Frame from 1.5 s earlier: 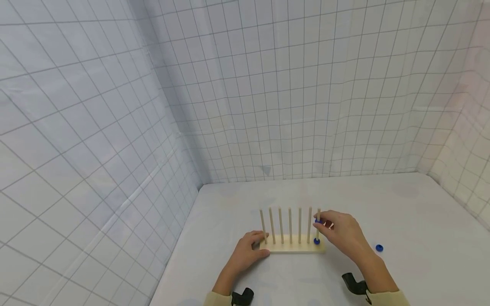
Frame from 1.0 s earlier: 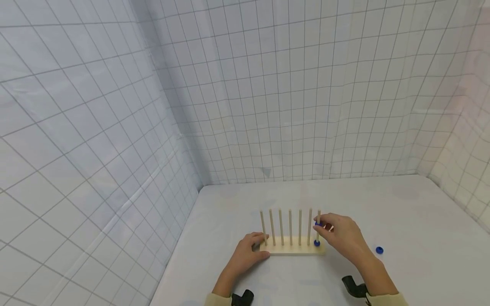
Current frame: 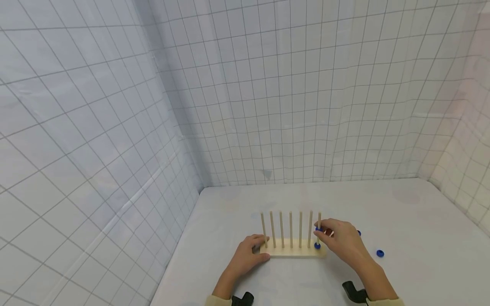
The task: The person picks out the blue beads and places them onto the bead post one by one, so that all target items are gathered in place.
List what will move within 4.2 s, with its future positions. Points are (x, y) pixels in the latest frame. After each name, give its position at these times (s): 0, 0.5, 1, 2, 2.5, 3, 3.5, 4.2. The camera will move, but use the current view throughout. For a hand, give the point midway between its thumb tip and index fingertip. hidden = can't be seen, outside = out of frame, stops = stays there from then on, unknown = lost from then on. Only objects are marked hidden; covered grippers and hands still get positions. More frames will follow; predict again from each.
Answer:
blue bead: (318, 229) (318, 230) (317, 232) (317, 236) (317, 237) (317, 239) stops
right hand: (307, 230) (307, 231) (307, 233) (307, 237) (307, 238) (306, 239) (306, 242) (307, 245)

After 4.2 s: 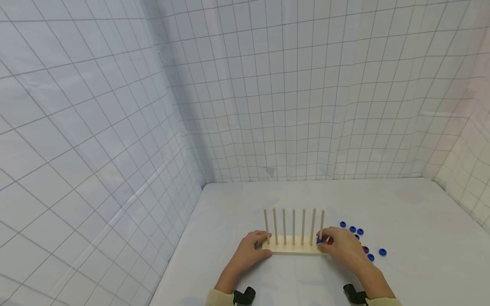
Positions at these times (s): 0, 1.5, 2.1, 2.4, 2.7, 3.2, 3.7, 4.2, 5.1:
right hand: (309, 242) (319, 236) (334, 230) (340, 229) (349, 228) (353, 231) (352, 232) stops

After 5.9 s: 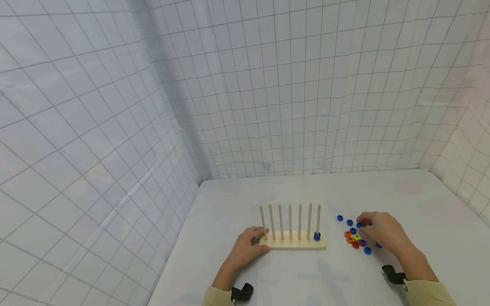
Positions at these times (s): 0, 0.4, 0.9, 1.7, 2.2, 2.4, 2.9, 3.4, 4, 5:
blue bead: (359, 225) (357, 223) (354, 219) (347, 214) (345, 212) (343, 211) (339, 209) (333, 208) (328, 203) (320, 202)
right hand: (351, 227) (348, 225) (345, 221) (338, 216) (334, 214) (333, 213) (329, 210) (324, 208) (319, 205) (311, 204)

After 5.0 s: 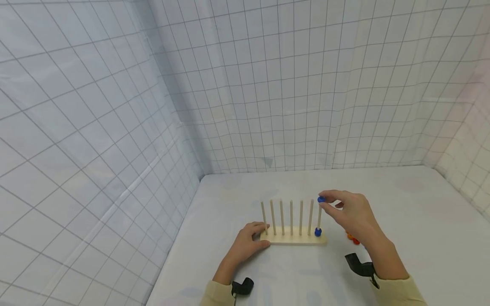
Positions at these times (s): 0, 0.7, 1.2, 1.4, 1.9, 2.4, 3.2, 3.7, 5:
blue bead: (322, 199) (320, 203) (320, 204) (320, 206) (320, 208) (320, 210) (320, 214) (320, 214) (320, 219)
right hand: (312, 201) (312, 204) (311, 206) (311, 207) (312, 208) (312, 210) (312, 214) (311, 215) (311, 220)

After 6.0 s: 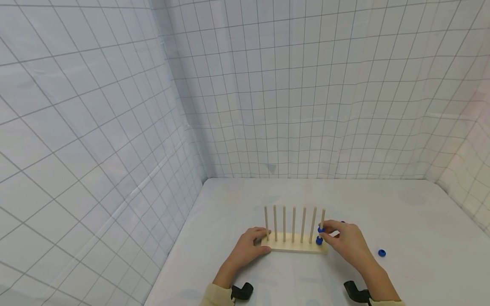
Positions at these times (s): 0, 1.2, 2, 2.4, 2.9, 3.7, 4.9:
right hand: (312, 230) (312, 235) (311, 238) (312, 237) (315, 231) (327, 221) (334, 223)

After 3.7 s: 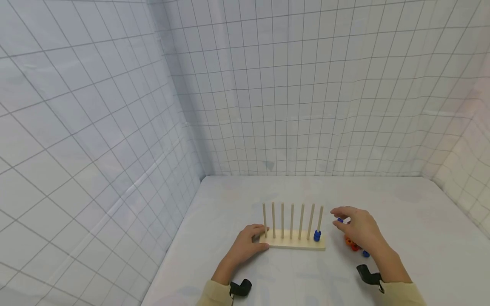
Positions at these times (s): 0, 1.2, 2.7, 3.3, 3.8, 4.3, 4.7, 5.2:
blue bead: (340, 220) (340, 220) (340, 218) (339, 216) (337, 211) (335, 208) (333, 206) (332, 203)
right hand: (325, 218) (332, 220) (332, 221) (329, 218) (327, 213) (325, 209) (323, 207) (322, 204)

